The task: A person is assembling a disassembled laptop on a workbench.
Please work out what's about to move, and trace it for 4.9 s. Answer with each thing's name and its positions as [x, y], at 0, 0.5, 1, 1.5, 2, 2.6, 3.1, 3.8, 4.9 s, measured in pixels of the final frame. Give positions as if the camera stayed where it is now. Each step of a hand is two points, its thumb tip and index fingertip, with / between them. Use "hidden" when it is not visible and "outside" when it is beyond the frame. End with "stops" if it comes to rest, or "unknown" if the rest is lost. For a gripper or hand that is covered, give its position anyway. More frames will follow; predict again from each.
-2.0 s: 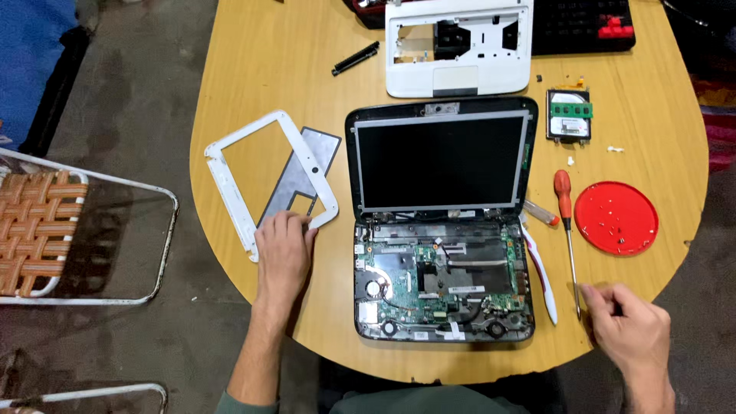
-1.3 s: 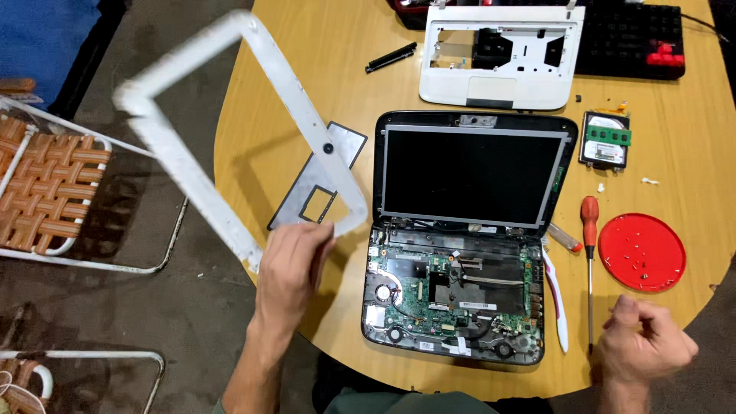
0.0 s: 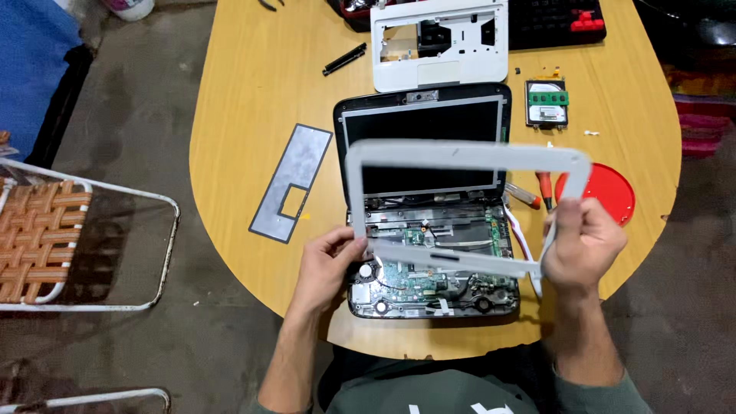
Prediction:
white plastic screen bezel: [462, 207] [440, 178] [426, 148] [433, 145] [430, 145] [431, 146] [432, 152] [425, 157] [419, 150]
left hand: [366, 240]/[371, 234] [350, 223]/[354, 218] [349, 182]/[342, 177] [359, 176]/[347, 175] [356, 174]/[343, 166] [353, 181]/[343, 167] [352, 187]/[339, 162] [350, 200]/[332, 151] [340, 191]/[323, 163]
right hand: [570, 201]/[551, 226] [540, 152]/[528, 183] [497, 156]/[527, 125] [502, 150]/[531, 122] [496, 152]/[524, 122] [499, 154]/[526, 129] [509, 160]/[535, 137] [508, 165]/[533, 142] [491, 141]/[509, 107]

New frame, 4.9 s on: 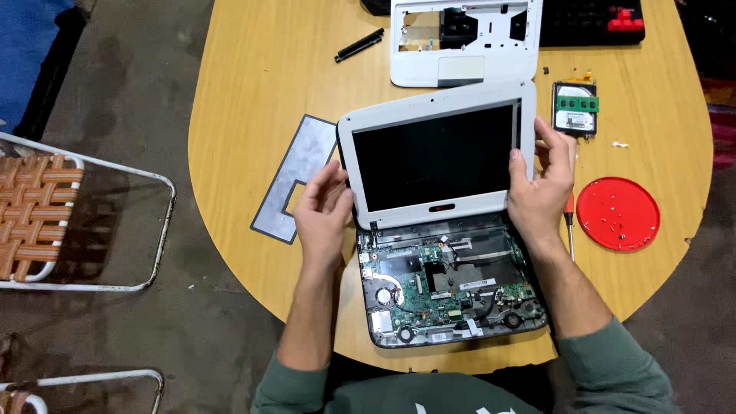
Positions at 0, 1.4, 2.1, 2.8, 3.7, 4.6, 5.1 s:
white plastic screen bezel: [438, 155] [511, 163] [560, 261] [569, 272] [519, 195] [440, 159] [438, 159]
left hand: [352, 195]/[334, 163] [406, 243]/[391, 225] [411, 262]/[411, 272] [428, 289]/[432, 291] [378, 251]/[380, 242] [361, 195]/[353, 194] [359, 194]/[350, 192]
right hand: [518, 151]/[542, 117] [582, 159]/[602, 140] [616, 169]/[616, 156] [618, 167]/[620, 155] [572, 174]/[581, 158] [511, 160]/[540, 133] [508, 160]/[534, 133]

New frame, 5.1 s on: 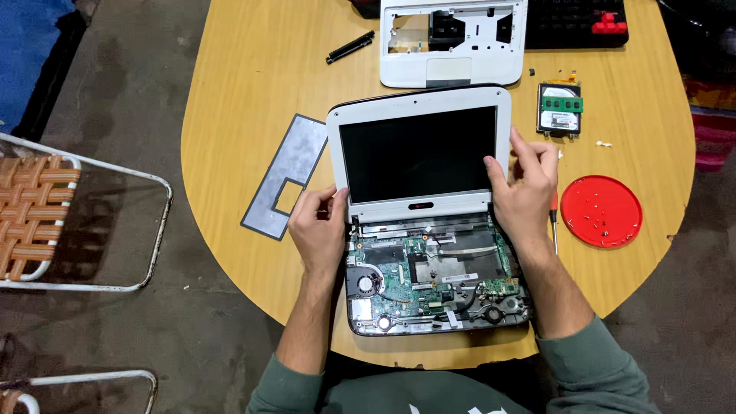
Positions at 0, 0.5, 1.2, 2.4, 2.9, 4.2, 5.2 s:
white plastic screen bezel: [421, 154] [431, 146] [429, 153] [431, 173] [436, 181] [430, 194] [421, 200]
open laptop with exposed motherboard: [424, 220] [425, 210] [427, 216] [427, 234] [431, 241] [424, 245] [420, 258]
left hand: [343, 189]/[335, 187] [344, 168]/[340, 168] [345, 164]/[356, 163] [346, 168]/[359, 181] [384, 127]/[384, 132] [429, 133]/[419, 143] [354, 143]/[352, 156]
right hand: [490, 156]/[514, 129] [503, 153]/[531, 125] [524, 149]/[507, 178] [537, 137]/[501, 145] [519, 123]/[505, 140] [442, 138]/[448, 153] [525, 148]/[509, 153]

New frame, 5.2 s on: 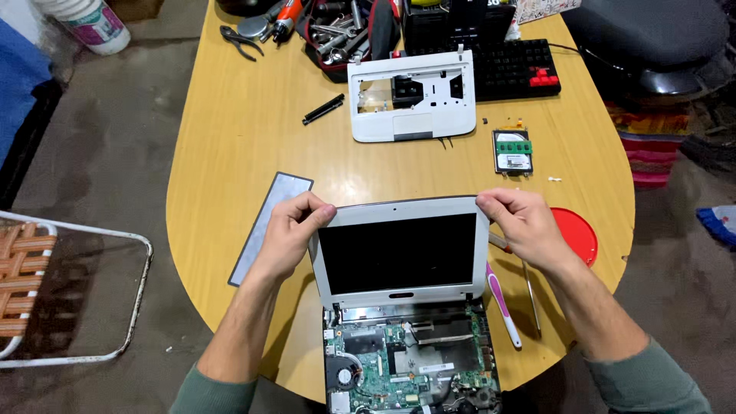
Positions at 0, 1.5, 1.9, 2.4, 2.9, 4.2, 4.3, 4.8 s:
left hand: [333, 206]/[332, 217] [308, 221]/[318, 229] [309, 219]/[317, 228] [356, 204]/[351, 213] [354, 207]/[351, 204] [314, 262]/[323, 262] [314, 261]/[314, 272] [312, 249]/[322, 256]
right hand: [484, 198]/[471, 203] [486, 207]/[476, 210] [473, 202]/[464, 209] [442, 203]/[434, 197] [444, 198]/[439, 194] [480, 249]/[467, 255] [479, 250]/[471, 258] [479, 238]/[462, 243]

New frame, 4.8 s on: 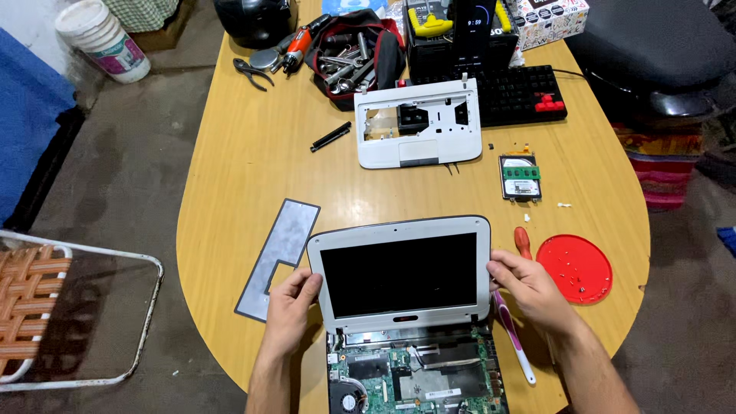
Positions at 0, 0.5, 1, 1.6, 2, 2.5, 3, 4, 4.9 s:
white plastic screen bezel: [400, 275] [400, 227] [402, 193] stops
open laptop with exposed motherboard: [406, 329] [407, 284] [408, 248] stops
left hand: [319, 276]/[329, 283] [323, 226]/[330, 228] [334, 195]/[340, 188] [335, 197]/[340, 189] [337, 199]/[340, 189] [339, 199]/[342, 189] [337, 202]/[339, 197] [341, 201]/[343, 196] [336, 202]/[338, 201]
right hand: [488, 265]/[471, 270] [483, 217]/[471, 215] [479, 191]/[469, 180] stops

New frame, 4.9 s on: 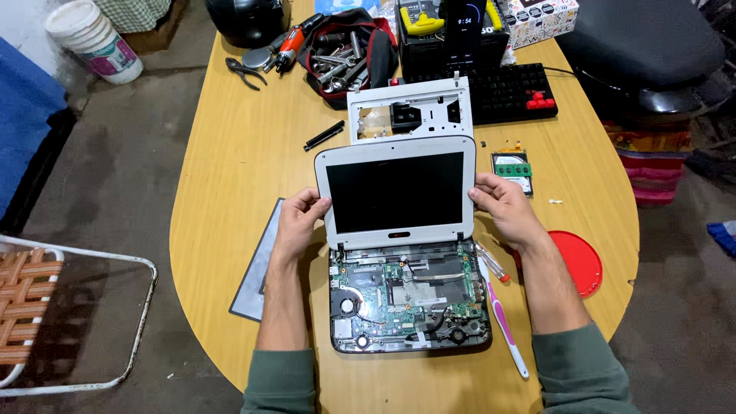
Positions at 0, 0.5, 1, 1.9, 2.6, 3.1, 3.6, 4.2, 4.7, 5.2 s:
left hand: [329, 200]/[330, 199] [328, 193]/[332, 198] [337, 200]/[337, 196] [338, 235]/[343, 224] [337, 242]/[340, 224] [342, 262]/[323, 231] [320, 256]/[320, 239] [338, 245]/[336, 228] [336, 244]/[335, 230] [331, 238]/[336, 233]
right hand: [467, 190]/[460, 176] [472, 188]/[465, 180] [466, 199]/[459, 183] [474, 233]/[465, 213] [471, 234]/[466, 210] [471, 233]/[466, 210] [471, 234]/[465, 209] [470, 239]/[463, 209] [472, 237]/[464, 208] [471, 226]/[463, 210]

